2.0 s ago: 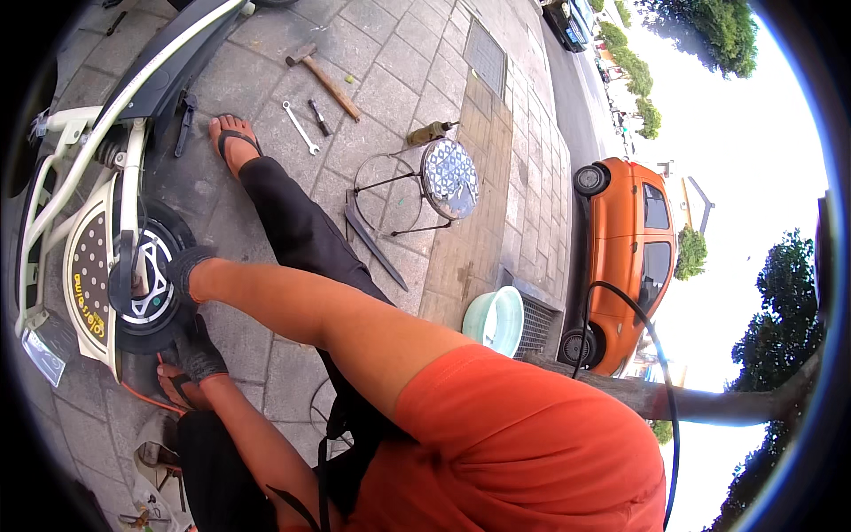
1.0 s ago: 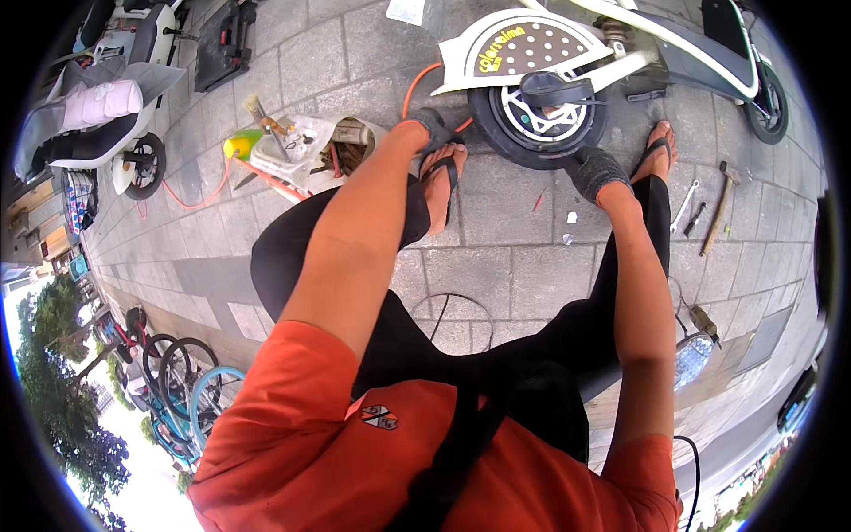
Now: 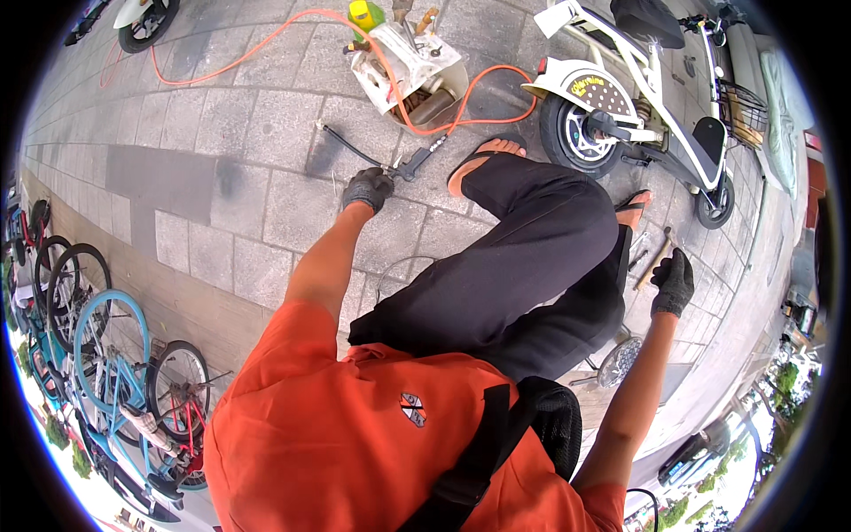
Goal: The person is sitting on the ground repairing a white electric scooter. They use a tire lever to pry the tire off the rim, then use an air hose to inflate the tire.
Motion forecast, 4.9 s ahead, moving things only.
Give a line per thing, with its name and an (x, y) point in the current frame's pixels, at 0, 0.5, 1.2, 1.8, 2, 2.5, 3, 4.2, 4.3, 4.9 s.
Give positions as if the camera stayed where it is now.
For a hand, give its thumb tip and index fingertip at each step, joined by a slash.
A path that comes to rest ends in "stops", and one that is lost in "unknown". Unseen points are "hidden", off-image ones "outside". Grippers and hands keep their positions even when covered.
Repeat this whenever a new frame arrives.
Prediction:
tire inflator gun with pressure gauge: (396, 172) (391, 184) (449, 187) (632, 224) (662, 181) (625, 288) (555, 305) (560, 220) stops
orange air hose: (415, 129) (406, 124) (542, 228) (686, 216) (631, 181) (650, 347) (638, 285) (569, 184) (576, 171) (576, 169)
left hand: (386, 186)/(378, 172) (396, 195)/(383, 184) (400, 161)/(387, 163) (652, 192)/(637, 140) (635, 119)/(607, 93) (634, 255)/(636, 224) (580, 307)/(582, 293) (556, 133)/(555, 132) (559, 134)/(561, 137) (554, 140)/(559, 142)
right hand: (678, 253)/(675, 250) (669, 265)/(665, 261) (644, 232)/(648, 224) (674, 245)/(675, 240) (672, 247)/(673, 242) (682, 227)/(673, 220) (631, 226)/(610, 211) (550, 171)/(549, 167) (552, 168)/(553, 162) (554, 165)/(553, 161)

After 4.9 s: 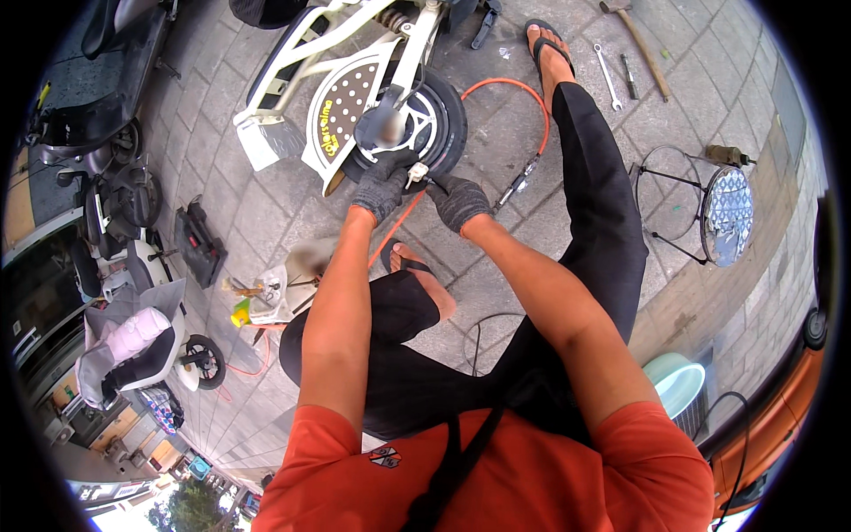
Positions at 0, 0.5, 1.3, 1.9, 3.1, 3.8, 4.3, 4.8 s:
tire inflator gun with pressure gauge: (492, 213) (496, 212) (496, 207) (488, 218) (485, 266) (484, 273) (478, 272) (494, 269)
orange air hose: (402, 219) (401, 219) (404, 215) (407, 211) (423, 274) (432, 267) (418, 276) (428, 265)
scooter rear wheel with black tire: (410, 128) (411, 127) (409, 126) (411, 127) (387, 164) (387, 164) (387, 164) (403, 127)
left hand: (403, 170)/(412, 157) (412, 171)/(421, 159) (415, 165)/(412, 161) (414, 161)/(412, 158) (305, 239)/(299, 222) (338, 251)/(332, 232) (368, 231)/(362, 213) (391, 170)/(389, 172)
right hand: (428, 188)/(431, 174) (418, 185)/(433, 178) (425, 179)/(439, 176) (516, 195)/(504, 189) (518, 270)/(513, 254) (513, 269)/(510, 257) (512, 277)/(510, 263) (524, 279)/(522, 264)

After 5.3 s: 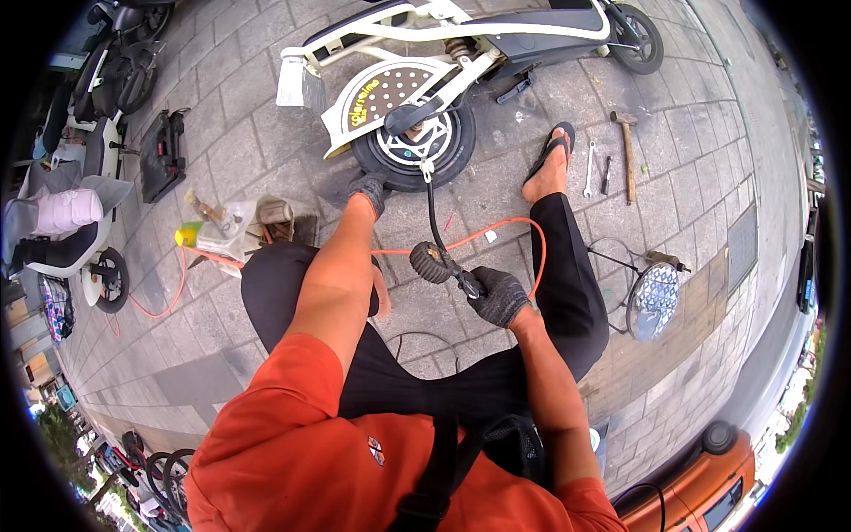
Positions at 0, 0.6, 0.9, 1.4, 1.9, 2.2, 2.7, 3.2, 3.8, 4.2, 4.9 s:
tire inflator gun with pressure gauge: (457, 275) (474, 263) (479, 248) (492, 248) (485, 251) (484, 253) (488, 252) stops
orange air hose: (392, 253) (413, 233) (416, 231) (411, 337) (408, 334) (408, 337) (409, 344) (410, 340) stops
left hand: (383, 164)/(381, 165) (397, 161)/(374, 163) (428, 158)/(424, 173) (428, 154)/(430, 168) (426, 155)/(427, 169) (426, 156)/(429, 170) (430, 154)/(428, 167) (433, 155)/(432, 168) (429, 154)/(432, 166) (430, 155)/(433, 166) (430, 161)/(417, 159)
right hand: (471, 293)/(470, 282) (471, 294)/(464, 278) (478, 265)/(465, 276) (490, 257)/(470, 270) (477, 263)/(477, 274) (474, 268)/(471, 270) (476, 271)/(471, 267) (485, 262)/(475, 267) (499, 251)/(491, 260) (495, 254)/(485, 263) (491, 252)/(473, 262)

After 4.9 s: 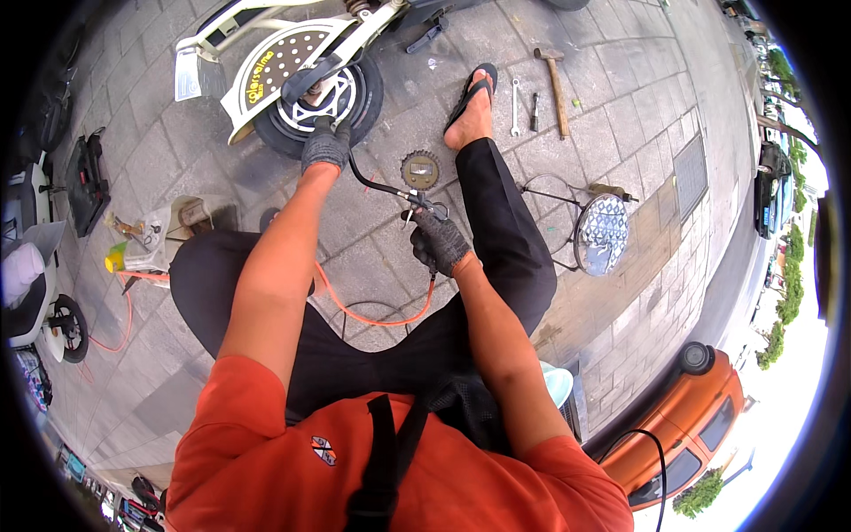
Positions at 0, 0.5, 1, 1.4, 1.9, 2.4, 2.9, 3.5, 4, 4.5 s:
tire inflator gun with pressure gauge: (419, 201) (408, 197) (368, 223) (334, 224) (269, 249) hidden hidden hidden (34, 325) (150, 290)
orange air hose: (346, 310) (354, 314) (366, 287) (345, 302) (367, 339) (116, 245) (79, 310) (123, 213) (112, 353) (183, 329)
left hand: (347, 123)/(333, 124) (346, 137)/(335, 132) (326, 142)/(322, 149) (279, 138)/(276, 147) (228, 204)/(256, 201) unknown
right hand: (420, 207)/(404, 220) (411, 209)/(403, 222) (389, 237)/(391, 219) (364, 245)/(363, 230) (322, 288)/(306, 254) (379, 220)/(387, 201) (391, 226)/(395, 214) (385, 237)/(391, 225) (380, 244)/(385, 230) (376, 250)/(382, 238)

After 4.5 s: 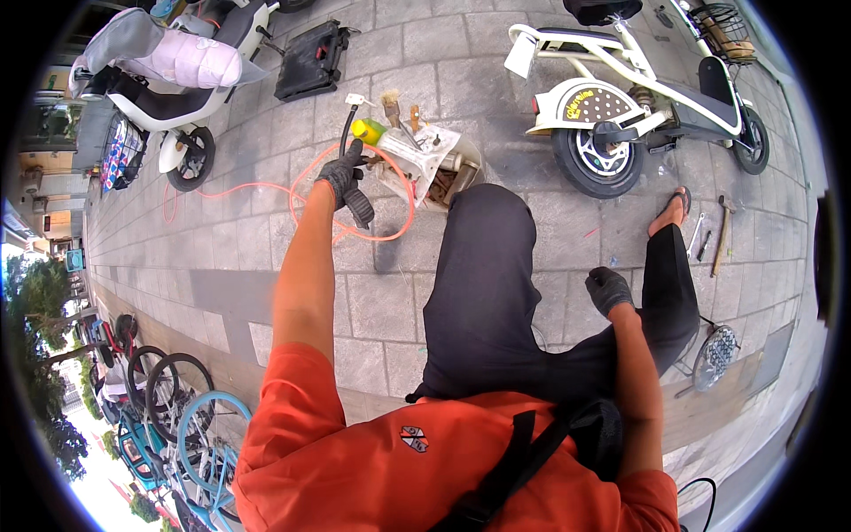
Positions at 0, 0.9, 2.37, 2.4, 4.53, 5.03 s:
tire inflator gun with pressure gauge: (351, 186) (287, 241) (414, 104) stops
orange air hose: (379, 238) (274, 154) (337, 61) stops
left hand: (360, 142)/(366, 163) (286, 207)/(286, 218) (391, 276)/(389, 280) (395, 276)/(393, 279) (570, 291)/(572, 288) (580, 293)/(579, 292)
right hand: (588, 281)/(592, 276) (575, 287)/(579, 282) (663, 431)/(658, 432) (653, 442)/(649, 442) (696, 200)/(708, 217) (759, 232)/(749, 268)

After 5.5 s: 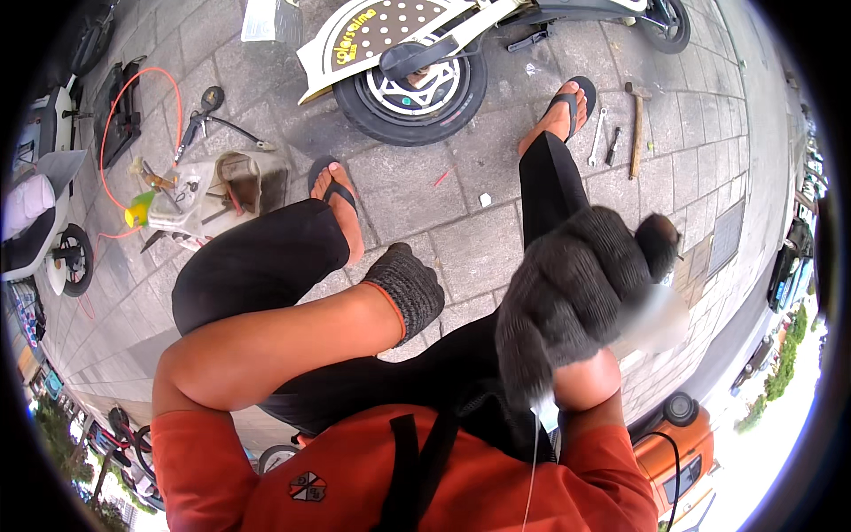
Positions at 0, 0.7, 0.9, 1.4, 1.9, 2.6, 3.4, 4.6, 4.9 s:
left hand: (408, 307)/(419, 297) (417, 318)/(422, 313) (416, 320)/(420, 312) (422, 320)/(425, 313) (422, 320)/(426, 313) (415, 317)/(421, 309) (416, 310)/(418, 305) stops
right hand: (634, 221)/(614, 277) (501, 110)/(493, 128) (494, 102)/(486, 118) (490, 100)/(481, 114) (496, 100)/(486, 116) (567, 81)/(556, 94) (419, 254)/(422, 240) stops

